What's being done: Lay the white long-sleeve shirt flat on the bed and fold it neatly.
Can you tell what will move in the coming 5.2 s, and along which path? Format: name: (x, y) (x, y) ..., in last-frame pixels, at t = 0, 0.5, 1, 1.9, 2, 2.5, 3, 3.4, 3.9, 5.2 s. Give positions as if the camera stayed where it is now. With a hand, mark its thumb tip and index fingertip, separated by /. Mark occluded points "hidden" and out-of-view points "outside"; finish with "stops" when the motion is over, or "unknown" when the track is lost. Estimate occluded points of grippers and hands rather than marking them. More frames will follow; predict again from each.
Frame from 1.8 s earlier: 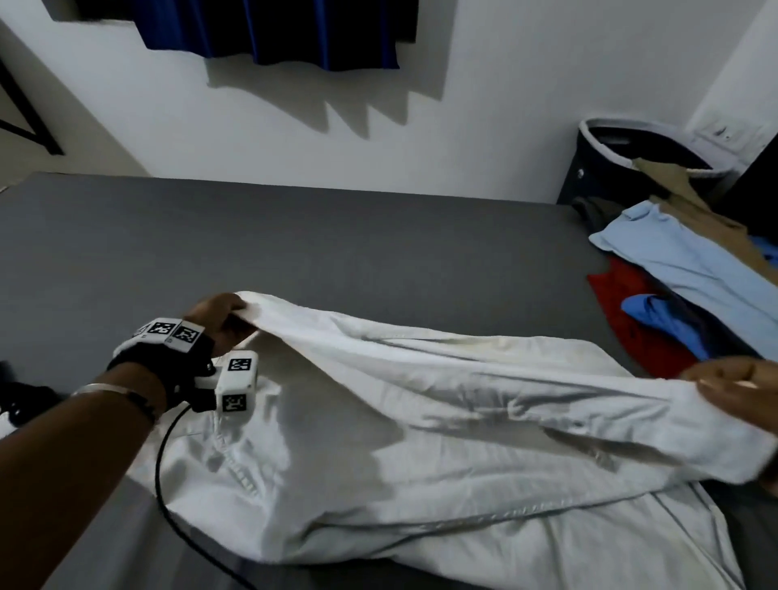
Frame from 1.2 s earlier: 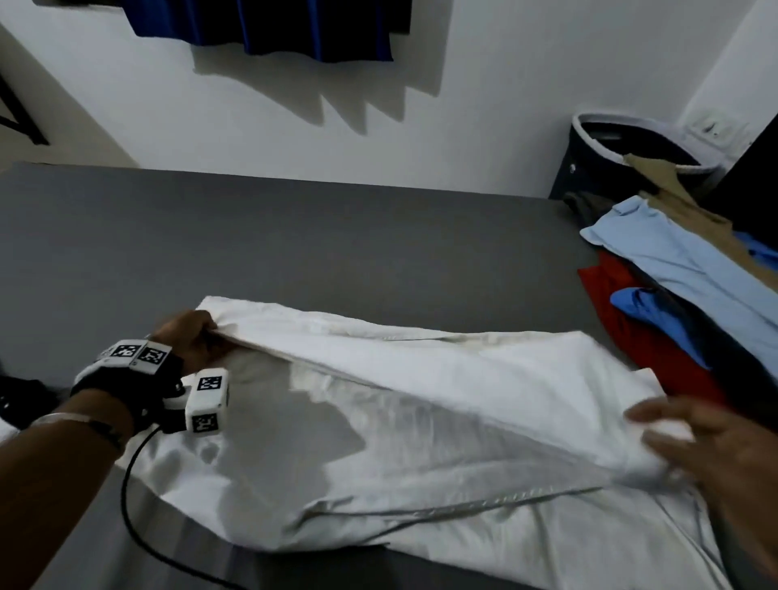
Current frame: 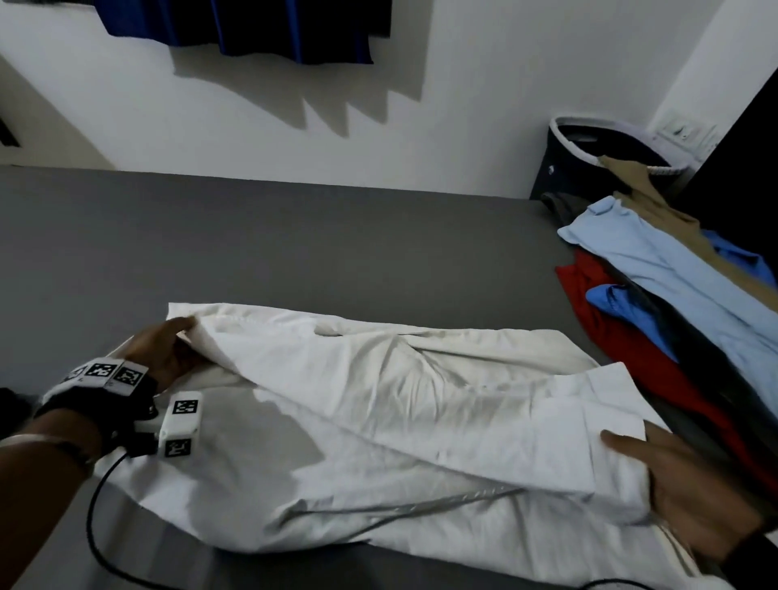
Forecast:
white long-sleeve shirt: (401, 435) (394, 436) (387, 437) (393, 441) (390, 442) (387, 445) (397, 445) (384, 445) stops
left hand: (196, 319)/(209, 331) (190, 318)/(209, 330) (194, 319)/(210, 344) (190, 319)/(196, 328) (184, 322)/(190, 330) (176, 317)/(185, 335) (159, 355)/(167, 342) (192, 328)/(182, 314) (336, 402)/(328, 353) (364, 497)/(343, 417)
right hand: (595, 427)/(596, 411) (618, 430)/(624, 442) (546, 340)/(553, 317) (629, 415)/(607, 407) (631, 417)/(609, 406) (615, 435)/(612, 432) unknown

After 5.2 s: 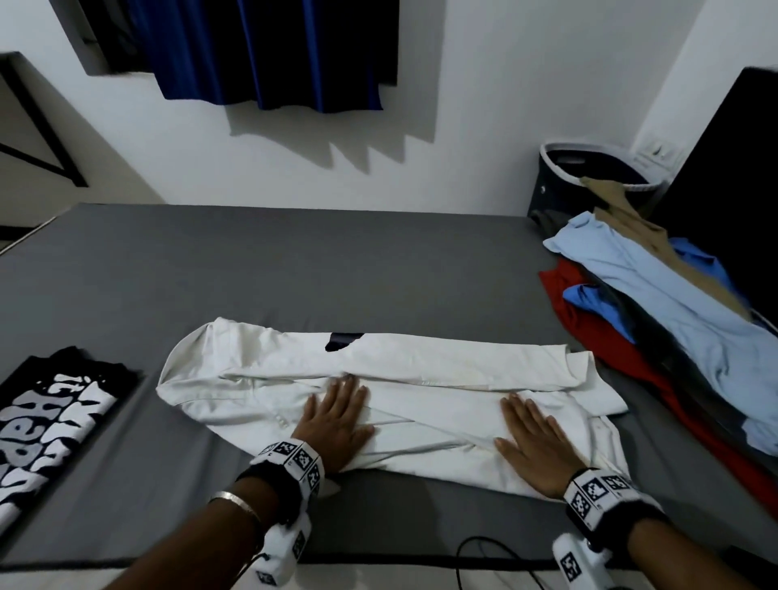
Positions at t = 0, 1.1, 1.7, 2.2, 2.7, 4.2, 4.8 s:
white long-sleeve shirt: (407, 405) (407, 405) (407, 405) (407, 405) (407, 405) (366, 391) (346, 381)
left hand: (381, 427)/(364, 384) (310, 394)/(297, 356) (257, 390)/(236, 355) (371, 412)/(365, 382) (467, 442)/(446, 393) (501, 373)/(505, 360) (508, 359)/(506, 335)
right hand: (496, 436)/(508, 397) (410, 404)/(422, 368) (485, 399)/(495, 366) (541, 431)/(538, 406) (471, 428)/(467, 386) (597, 462)/(614, 452) (562, 489)/(560, 490)

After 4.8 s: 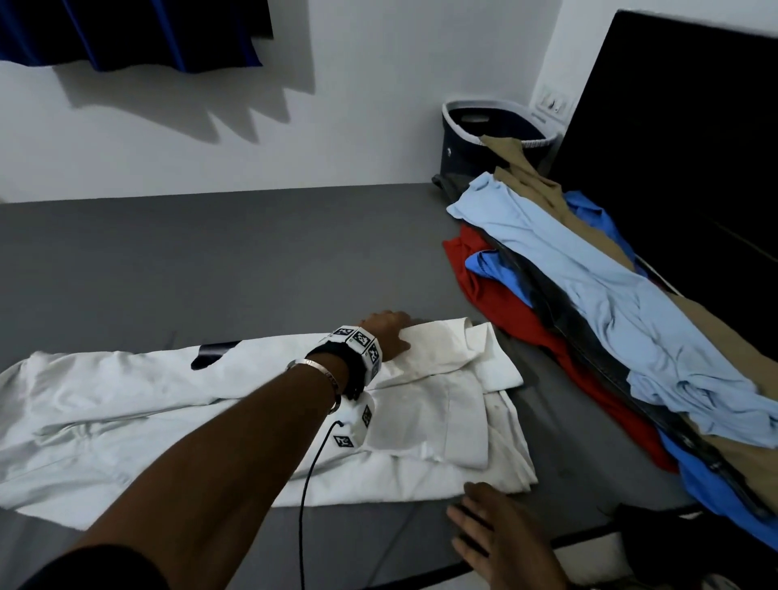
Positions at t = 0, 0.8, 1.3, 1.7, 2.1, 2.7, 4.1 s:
white long-sleeve shirt: (225, 401) (265, 381) (350, 434) (272, 440) (186, 437) (207, 413) (99, 444)
left hand: (408, 344)/(406, 318) (463, 349)/(456, 336) (464, 341)/(467, 326) (397, 304)/(391, 294) (266, 323)/(271, 319) (270, 347)/(266, 324) (257, 339)/(264, 331)
right hand: (459, 485)/(458, 486) (489, 446)/(501, 450) (471, 431)/(486, 411) (416, 417)/(424, 395) (272, 462)/(253, 432) (249, 493)/(222, 456) (233, 451)/(233, 420)

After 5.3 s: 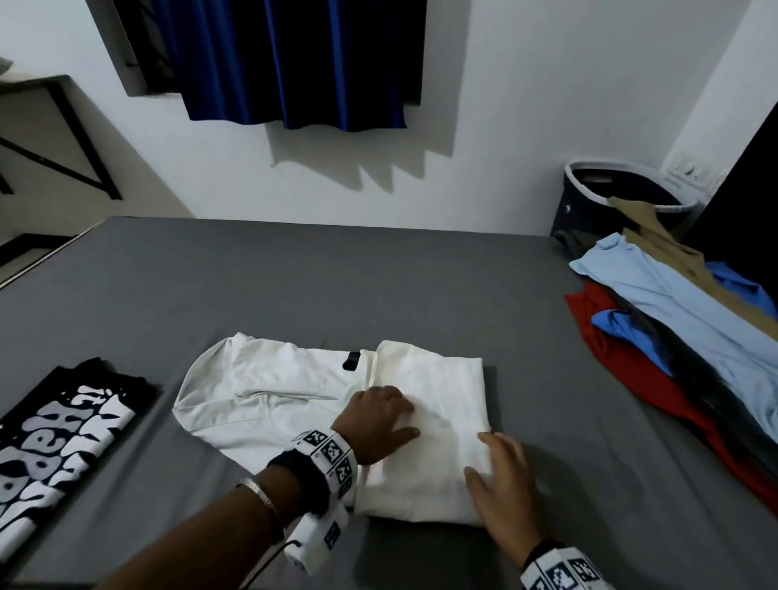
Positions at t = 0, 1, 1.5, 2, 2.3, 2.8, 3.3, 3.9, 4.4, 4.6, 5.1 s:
white long-sleeve shirt: (340, 408) (355, 431) (368, 505) (369, 496) (390, 526) (319, 527) (317, 451) (305, 420) (311, 424) (305, 423) (305, 423)
left hand: (421, 428)/(414, 404) (488, 529)/(472, 510) outside/(469, 585) outside outside (324, 547)/(337, 549) (250, 395)/(263, 409) (241, 387)/(242, 380) (239, 383)/(220, 381) (285, 376)/(273, 351) (314, 417)/(300, 397)
right hand: (463, 473)/(474, 439) (481, 453)/(485, 459) (479, 546)/(480, 541) (503, 462)/(503, 456) (549, 515)/(554, 500) (494, 469)/(479, 448) (398, 353)/(392, 348) (344, 321)/(357, 323) (349, 328)/(360, 328) (311, 351)/(303, 330) (307, 391)/(298, 364)

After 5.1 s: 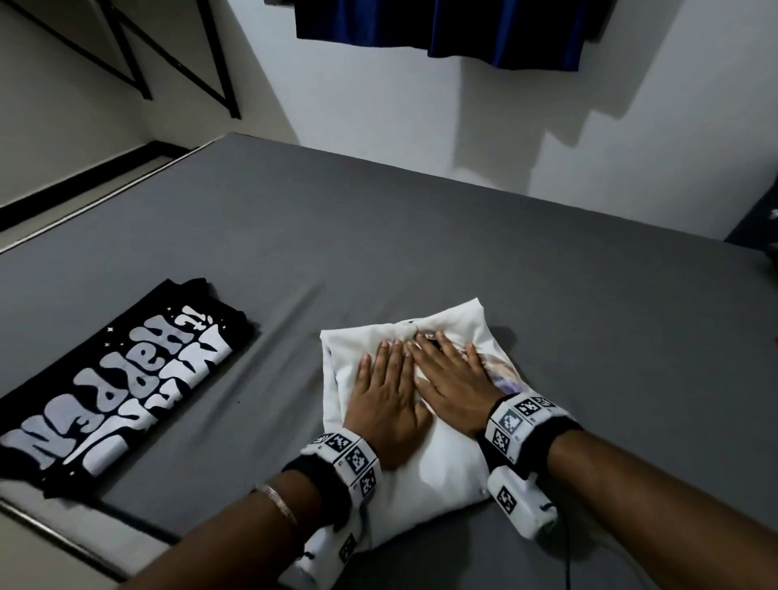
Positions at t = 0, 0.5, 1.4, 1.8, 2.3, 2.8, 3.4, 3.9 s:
white long-sleeve shirt: (425, 432) (425, 432) (426, 419) (425, 420) (429, 429) (429, 428) (278, 388) (112, 382)
left hand: (420, 413)/(402, 380) (374, 390)/(389, 382) (370, 402)/(355, 424) (372, 386)/(376, 406) (376, 411)/(379, 397) (380, 410)/(386, 401) (215, 382)/(238, 365) (40, 396)/(66, 373)
right hand: (421, 382)/(409, 342) (458, 387)/(452, 376) (475, 377)/(489, 390) (485, 372)/(484, 380) (488, 386)/(478, 379) (482, 395)/(475, 388) (355, 324)/(343, 310) (189, 305)/(169, 296)

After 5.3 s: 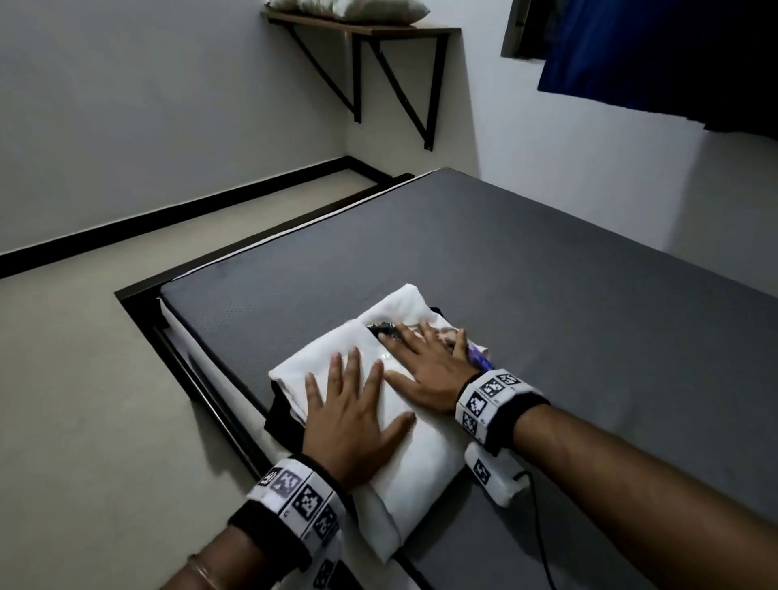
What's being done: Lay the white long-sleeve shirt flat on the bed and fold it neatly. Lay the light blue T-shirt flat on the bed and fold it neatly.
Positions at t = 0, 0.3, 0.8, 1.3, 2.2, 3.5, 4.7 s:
left hand: (409, 410)/(378, 355) (405, 419)/(377, 364) (402, 420)/(377, 364) (700, 563)/(666, 524) unknown
right hand: (384, 369)/(380, 331) (384, 376)/(381, 337) (426, 419)/(419, 373) outside/(769, 563) unknown

